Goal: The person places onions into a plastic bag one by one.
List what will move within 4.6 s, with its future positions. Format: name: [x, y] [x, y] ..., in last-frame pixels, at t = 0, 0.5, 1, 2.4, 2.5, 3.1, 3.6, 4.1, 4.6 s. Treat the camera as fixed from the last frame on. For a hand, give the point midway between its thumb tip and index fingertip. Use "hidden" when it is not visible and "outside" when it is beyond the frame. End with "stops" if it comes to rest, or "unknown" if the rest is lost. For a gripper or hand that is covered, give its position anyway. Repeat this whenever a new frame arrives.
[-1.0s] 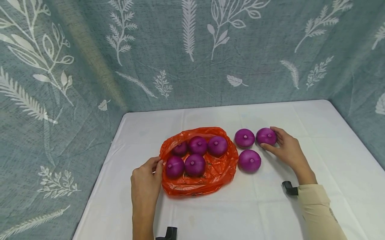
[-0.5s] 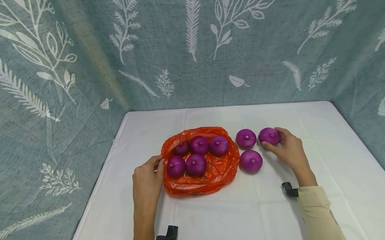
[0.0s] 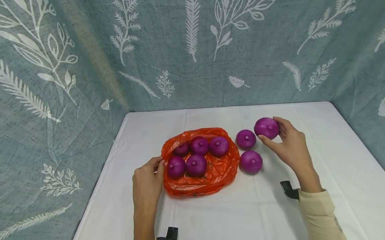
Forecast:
purple onion: [266, 129] [247, 135] [226, 148] [213, 160] stops
right hand: [257, 128] [237, 135] [217, 147] [208, 159] [208, 159] [210, 154] [225, 140] [251, 134] [257, 145]

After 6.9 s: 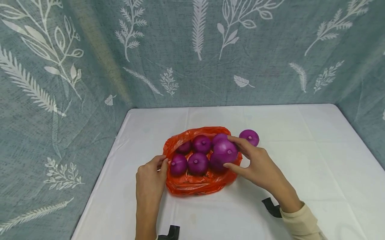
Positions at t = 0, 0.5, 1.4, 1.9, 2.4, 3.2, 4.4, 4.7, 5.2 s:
purple onion: [225, 153] [201, 162] [183, 176] stops
right hand: [218, 151] [193, 162] [176, 176] [175, 177] [187, 159] [236, 126] [241, 137] stops

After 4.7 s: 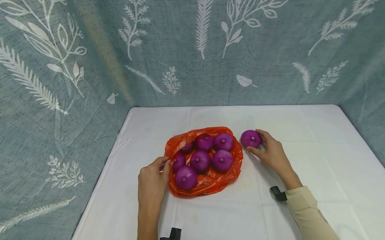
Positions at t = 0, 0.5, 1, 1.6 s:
purple onion: [251, 139] [251, 138] [240, 139] [222, 157]
right hand: [243, 139] [243, 137] [232, 139] [214, 155]

